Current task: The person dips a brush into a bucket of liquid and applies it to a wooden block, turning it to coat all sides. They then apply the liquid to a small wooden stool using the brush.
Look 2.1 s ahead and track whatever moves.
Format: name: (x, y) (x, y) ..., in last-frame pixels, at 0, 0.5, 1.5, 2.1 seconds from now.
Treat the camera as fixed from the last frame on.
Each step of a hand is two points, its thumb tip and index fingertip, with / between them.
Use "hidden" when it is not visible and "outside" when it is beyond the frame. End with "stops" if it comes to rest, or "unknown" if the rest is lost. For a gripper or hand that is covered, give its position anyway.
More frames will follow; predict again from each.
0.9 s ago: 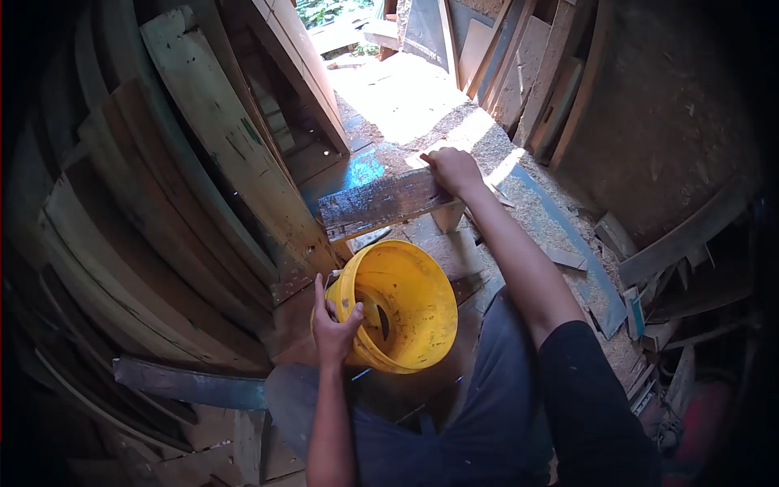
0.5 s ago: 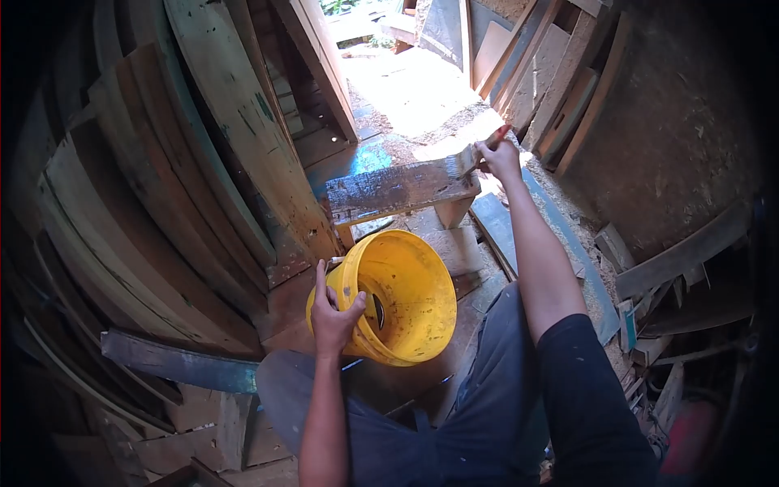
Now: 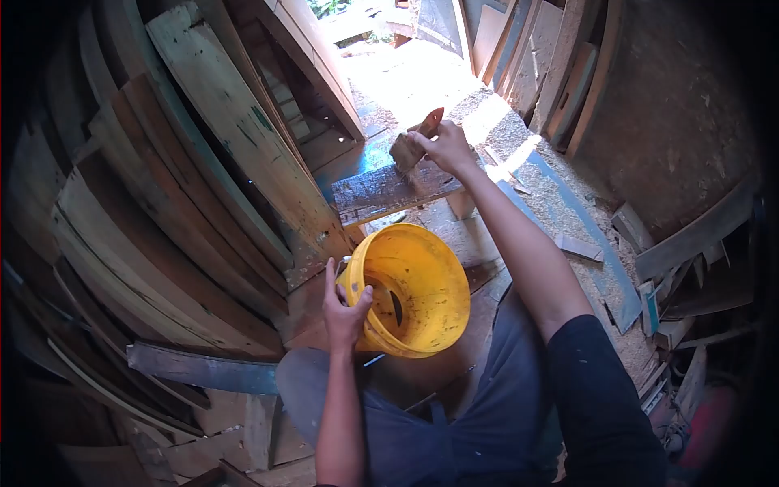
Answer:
paintbrush with red-tipped handle: (417, 139) (409, 159) (496, 150) (428, 238)
left hand: (370, 290)/(330, 260) (379, 289)/(340, 256) (367, 270)/(336, 244) (362, 274)/(330, 250)
right hand: (416, 135)/(426, 136) (397, 148)/(404, 148) (488, 142)/(494, 138) (422, 241)/(419, 235)

